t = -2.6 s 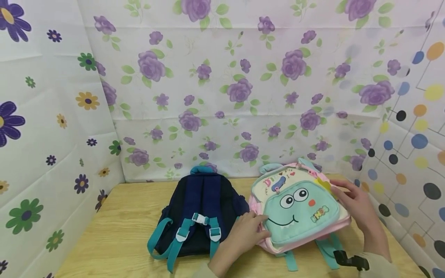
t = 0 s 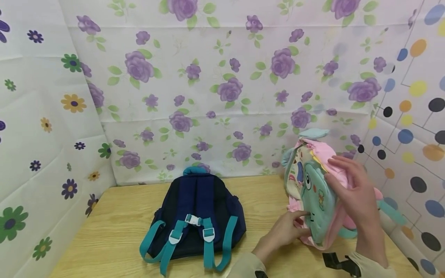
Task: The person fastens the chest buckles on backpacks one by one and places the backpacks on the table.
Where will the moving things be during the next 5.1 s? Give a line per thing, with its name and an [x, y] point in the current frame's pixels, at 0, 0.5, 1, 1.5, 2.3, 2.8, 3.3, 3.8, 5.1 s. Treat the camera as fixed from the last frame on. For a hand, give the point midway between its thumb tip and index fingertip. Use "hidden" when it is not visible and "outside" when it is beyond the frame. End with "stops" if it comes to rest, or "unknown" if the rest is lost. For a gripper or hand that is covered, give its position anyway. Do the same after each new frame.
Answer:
pink and mint cartoon backpack: [320, 193] [313, 192] [310, 193] [303, 193] [283, 197] [271, 201] [268, 203] [265, 204] [282, 206]
left hand: [306, 220] [297, 217] [288, 213] [278, 214] [254, 188] [237, 181] [228, 179] [225, 182] [241, 197]
right hand: [321, 167] [309, 167] [304, 167] [292, 170] [266, 179] [246, 191] [235, 208] [272, 191] [300, 207]

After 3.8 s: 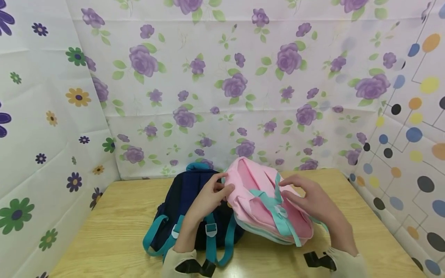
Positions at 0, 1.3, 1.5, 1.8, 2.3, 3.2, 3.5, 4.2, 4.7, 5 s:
pink and mint cartoon backpack: [268, 201] [285, 203] [290, 205] stops
left hand: [228, 179] [244, 193] [248, 198] [249, 200] [262, 199] [298, 203] [298, 204] [296, 206] [292, 204] [289, 204]
right hand: [276, 189] [303, 205] stops

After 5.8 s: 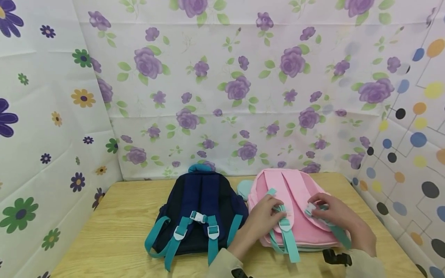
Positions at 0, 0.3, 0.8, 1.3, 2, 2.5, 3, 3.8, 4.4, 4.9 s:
right hand: [304, 206] [301, 203] [298, 202] [295, 205] [292, 204] [291, 204] [292, 202] [289, 202] stops

